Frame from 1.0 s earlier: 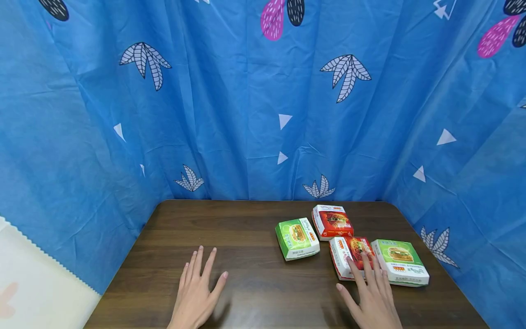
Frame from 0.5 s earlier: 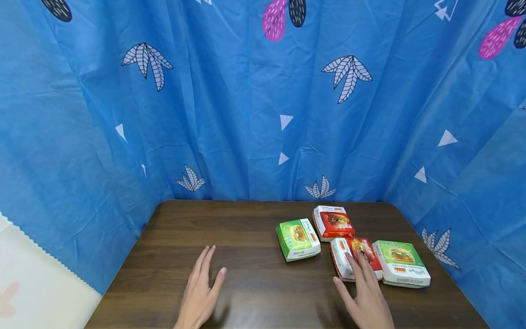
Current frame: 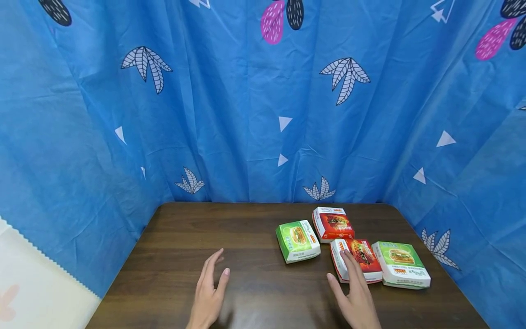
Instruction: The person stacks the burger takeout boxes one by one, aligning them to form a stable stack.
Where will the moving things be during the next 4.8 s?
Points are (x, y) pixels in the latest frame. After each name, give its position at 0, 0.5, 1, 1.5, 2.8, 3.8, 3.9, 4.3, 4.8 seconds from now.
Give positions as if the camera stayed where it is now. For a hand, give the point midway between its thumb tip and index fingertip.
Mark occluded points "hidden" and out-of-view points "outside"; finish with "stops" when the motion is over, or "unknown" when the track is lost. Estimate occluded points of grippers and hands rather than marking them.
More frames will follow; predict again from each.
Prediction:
left hand: (224, 262) (236, 267) (244, 272) (242, 273) (243, 275) stops
right hand: (335, 265) (327, 265) (323, 262) (320, 260) (312, 254) (306, 248) stops

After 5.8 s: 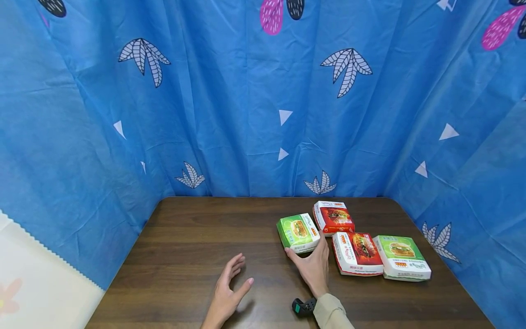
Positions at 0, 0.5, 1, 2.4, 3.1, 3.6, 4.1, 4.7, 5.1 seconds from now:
green and white burger box: (298, 233) (299, 234) (298, 236) (282, 253) (273, 264) (272, 271) (271, 273) (270, 277) (270, 279)
left hand: (245, 269) (246, 269) (247, 270) (247, 270) (248, 271) (248, 271) (251, 274) (252, 277) (253, 278)
right hand: (305, 241) (306, 242) (306, 244) (291, 261) (285, 272) (283, 276) (285, 277) stops

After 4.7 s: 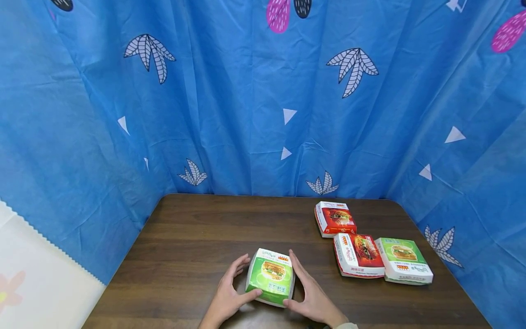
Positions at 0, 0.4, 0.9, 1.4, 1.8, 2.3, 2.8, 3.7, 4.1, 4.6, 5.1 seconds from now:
right hand: (286, 279) (286, 279) (286, 279) (286, 279) (291, 272) (304, 262) (327, 258) (363, 258) (368, 261) (369, 263) (366, 264)

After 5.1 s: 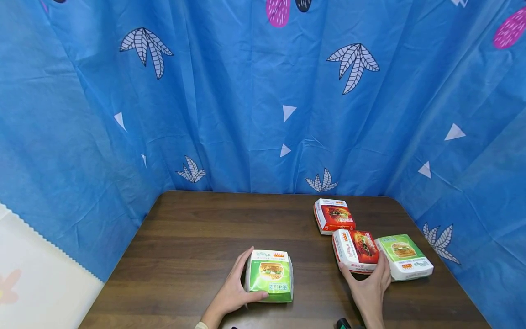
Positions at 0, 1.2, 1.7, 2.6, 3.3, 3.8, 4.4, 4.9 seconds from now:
red and white burger box: (357, 250) (354, 249) (347, 247) (329, 245) (307, 254) (292, 261) (283, 262) (275, 263)
right hand: (364, 261) (363, 261) (357, 259) (342, 255) (321, 262) (306, 269) (300, 268) (294, 267)

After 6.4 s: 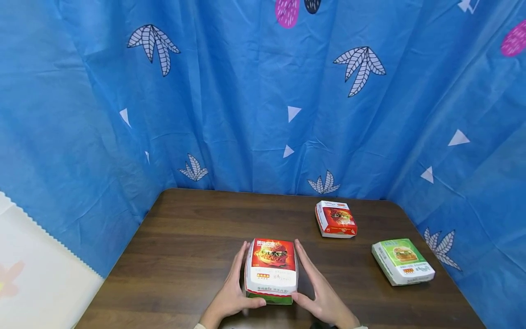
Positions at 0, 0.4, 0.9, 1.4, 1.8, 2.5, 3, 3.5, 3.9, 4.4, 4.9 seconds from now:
green and white burger box: (403, 261) (403, 261) (403, 261) (403, 261) (403, 261) (403, 261) (401, 261) (400, 261) (399, 261) (396, 261) (389, 261)
right hand: (293, 270) (301, 270) (319, 260) (350, 257) (384, 260) (414, 271) (419, 275) (418, 273) (417, 272) (416, 272) (408, 270)

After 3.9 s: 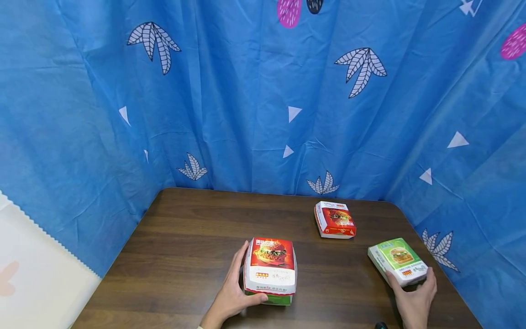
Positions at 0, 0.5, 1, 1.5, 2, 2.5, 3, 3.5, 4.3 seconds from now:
green and white burger box: (398, 262) (395, 262) (388, 262) (379, 257) (368, 249) (353, 243) (331, 241) (314, 241) (285, 250)
right hand: (415, 273) (414, 273) (407, 271) (396, 266) (383, 259) (368, 253) (348, 249) (330, 248) (301, 254)

